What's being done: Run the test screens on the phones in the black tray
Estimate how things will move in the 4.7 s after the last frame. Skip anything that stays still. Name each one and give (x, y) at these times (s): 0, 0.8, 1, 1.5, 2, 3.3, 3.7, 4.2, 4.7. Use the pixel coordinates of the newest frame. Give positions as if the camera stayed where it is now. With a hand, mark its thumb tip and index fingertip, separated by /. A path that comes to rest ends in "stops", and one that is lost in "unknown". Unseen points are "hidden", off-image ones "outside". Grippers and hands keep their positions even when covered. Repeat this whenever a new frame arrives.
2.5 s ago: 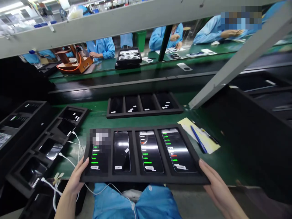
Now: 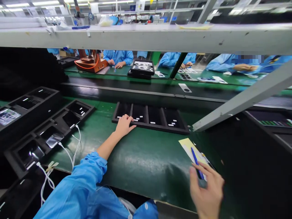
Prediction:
black foam tray of phones: (151, 117) (136, 152) (137, 152) stops
black smartphone with white label: (124, 111) (103, 142) (105, 141) (104, 142) (103, 152) (103, 149) (99, 154) stops
black smartphone with white label: (156, 116) (144, 151) (144, 152) (147, 158) (143, 162) (143, 163) stops
white earphone cable: (108, 195) (108, 195) (108, 195) (108, 195) (108, 195) (108, 195) (108, 195) (103, 187) (97, 186)
left hand: (134, 126)/(133, 122) (92, 144)/(94, 141) (103, 143)/(101, 136) (103, 138)/(102, 144) (105, 152)/(102, 140) (106, 153)/(106, 142) (89, 145)/(89, 139) (84, 139)/(88, 137) (84, 150)/(86, 147)
right hand: (186, 167)/(187, 165) (138, 158)/(145, 150) (139, 156)/(146, 149) (146, 154)/(153, 150) (133, 171)/(146, 156) (136, 170)/(145, 159) (151, 171)/(148, 166) (124, 173)/(120, 163) (94, 172)/(98, 158)

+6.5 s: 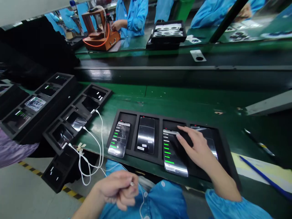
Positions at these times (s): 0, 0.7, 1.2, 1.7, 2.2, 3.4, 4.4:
white earphone cable: (141, 189) (122, 182) (122, 179) (122, 183) (112, 203) (144, 186) (158, 181)
left hand: (118, 173)/(123, 174) (89, 153)/(90, 153) (102, 182)/(107, 182) (105, 175)/(103, 176) (81, 184)/(96, 193) (115, 139)/(118, 147) (115, 147)/(119, 154)

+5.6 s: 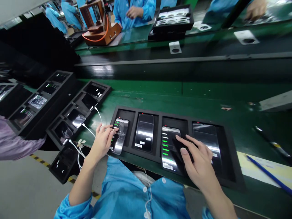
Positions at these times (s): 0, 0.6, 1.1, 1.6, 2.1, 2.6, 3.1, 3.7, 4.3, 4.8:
white earphone cable: (148, 182) (146, 180) (146, 180) (146, 179) (146, 180) (148, 188) (152, 202) (158, 199) (159, 197) (164, 191)
left hand: (112, 131)/(118, 132) (110, 134)/(117, 134) (110, 136)/(115, 139) (105, 134)/(110, 136) (111, 132)/(114, 135) (146, 161)/(144, 173) (172, 175)/(167, 183) (170, 171)/(174, 178) (176, 174)/(175, 181) (172, 172)/(176, 190)
right hand: (181, 150)/(175, 140) (183, 155)/(174, 149) (184, 155)/(175, 149) (185, 155)/(177, 147) (184, 153)/(177, 143) (184, 139)/(177, 130) (175, 130)/(170, 126) (176, 132)/(172, 130) (167, 150)/(172, 127) (187, 142)/(183, 132)

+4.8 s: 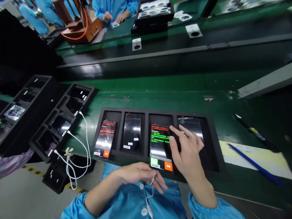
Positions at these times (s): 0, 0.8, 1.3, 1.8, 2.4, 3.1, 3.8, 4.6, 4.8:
white earphone cable: (151, 192) (149, 193) (148, 193) (147, 194) (145, 204) (122, 195) (119, 189) (122, 188) (122, 189)
left hand: (158, 173)/(164, 188) (154, 173)/(160, 187) (154, 173)/(161, 186) (153, 170)/(162, 178) (154, 169)/(157, 179) (92, 161)/(104, 158) (91, 160)/(104, 162) (95, 158)/(107, 161) (94, 157)/(106, 163)
right hand: (172, 139)/(168, 129) (169, 138)/(166, 128) (166, 139)/(165, 127) (155, 155)/(158, 140) (155, 155)/(158, 139) (103, 130)/(105, 124) (105, 125)/(106, 123) (103, 147)/(102, 124) (102, 142)/(103, 123)

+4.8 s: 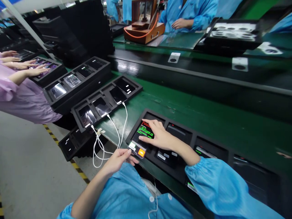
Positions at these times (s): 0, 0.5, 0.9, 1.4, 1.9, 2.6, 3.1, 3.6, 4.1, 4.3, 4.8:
white earphone cable: (156, 195) (150, 189) (144, 183) (126, 158) (144, 182) (153, 190) (155, 190) (157, 192) (167, 201) (170, 203) (170, 203)
left hand: (133, 150)/(136, 160) (133, 150)/(135, 162) (128, 138)/(136, 156) (128, 137)/(135, 155) (130, 138)/(136, 154) (136, 142)/(133, 157) (133, 146)/(134, 159) (135, 151)/(130, 162) (134, 154)/(130, 163) (130, 147)/(126, 150) (135, 148)/(137, 136)
right hand: (138, 138)/(140, 121) (144, 126)/(142, 121) (145, 125)/(142, 121) (145, 126)/(141, 122) (145, 125)/(141, 122) (144, 125)/(141, 120) (144, 125)/(141, 120) (145, 125)/(142, 120) (212, 175)/(217, 160) (210, 174)/(214, 160) (229, 183)/(226, 171)

